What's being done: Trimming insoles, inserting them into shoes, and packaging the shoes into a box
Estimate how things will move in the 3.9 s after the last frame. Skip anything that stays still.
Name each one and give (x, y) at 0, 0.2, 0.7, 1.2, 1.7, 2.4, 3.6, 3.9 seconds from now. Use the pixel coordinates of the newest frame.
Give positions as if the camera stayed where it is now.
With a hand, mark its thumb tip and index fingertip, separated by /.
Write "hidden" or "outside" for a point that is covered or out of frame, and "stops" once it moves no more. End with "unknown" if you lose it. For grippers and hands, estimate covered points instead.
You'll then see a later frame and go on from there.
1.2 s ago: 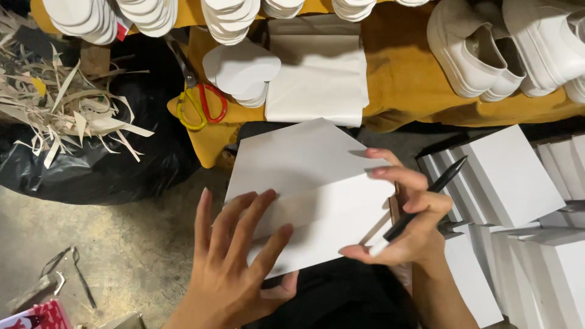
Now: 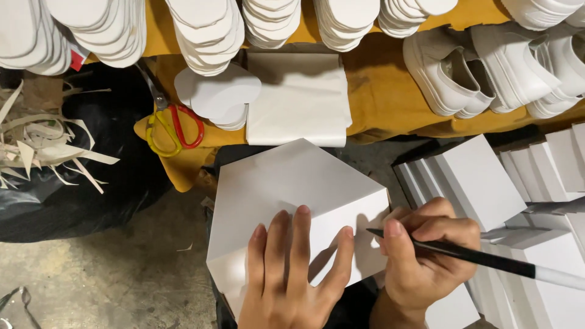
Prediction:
black and white marker pen: (480, 259) (471, 259) (468, 261) (470, 257) (468, 257) (475, 246) (478, 239) (478, 237)
right hand: (392, 219)/(421, 237) (383, 218)/(410, 240) (385, 217)/(410, 239) (396, 216)/(420, 237) (394, 215)/(417, 238) (402, 209)/(424, 232) (415, 202)/(434, 225) (414, 201)/(435, 224)

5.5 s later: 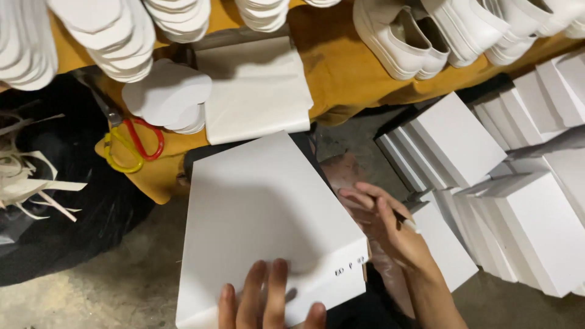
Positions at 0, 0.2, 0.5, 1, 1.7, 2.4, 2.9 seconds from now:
white shoebox: (267, 233) (324, 237) (413, 222) (494, 242) (466, 242) (456, 240) (496, 265)
black and white marker pen: (400, 218) (414, 237) (473, 238) (559, 239) (480, 234) (463, 234) (422, 171)
left hand: (326, 319)/(315, 301) outside/(351, 293) outside (456, 213)/(396, 173) (442, 239)/(400, 221) (422, 239)/(391, 227) (381, 195)/(378, 179)
right hand: (378, 199)/(356, 188) (423, 228)/(362, 215) (474, 252)/(431, 231) (552, 267)/(522, 213) (465, 222)/(477, 216) (458, 221)/(463, 219) (409, 163)/(426, 135)

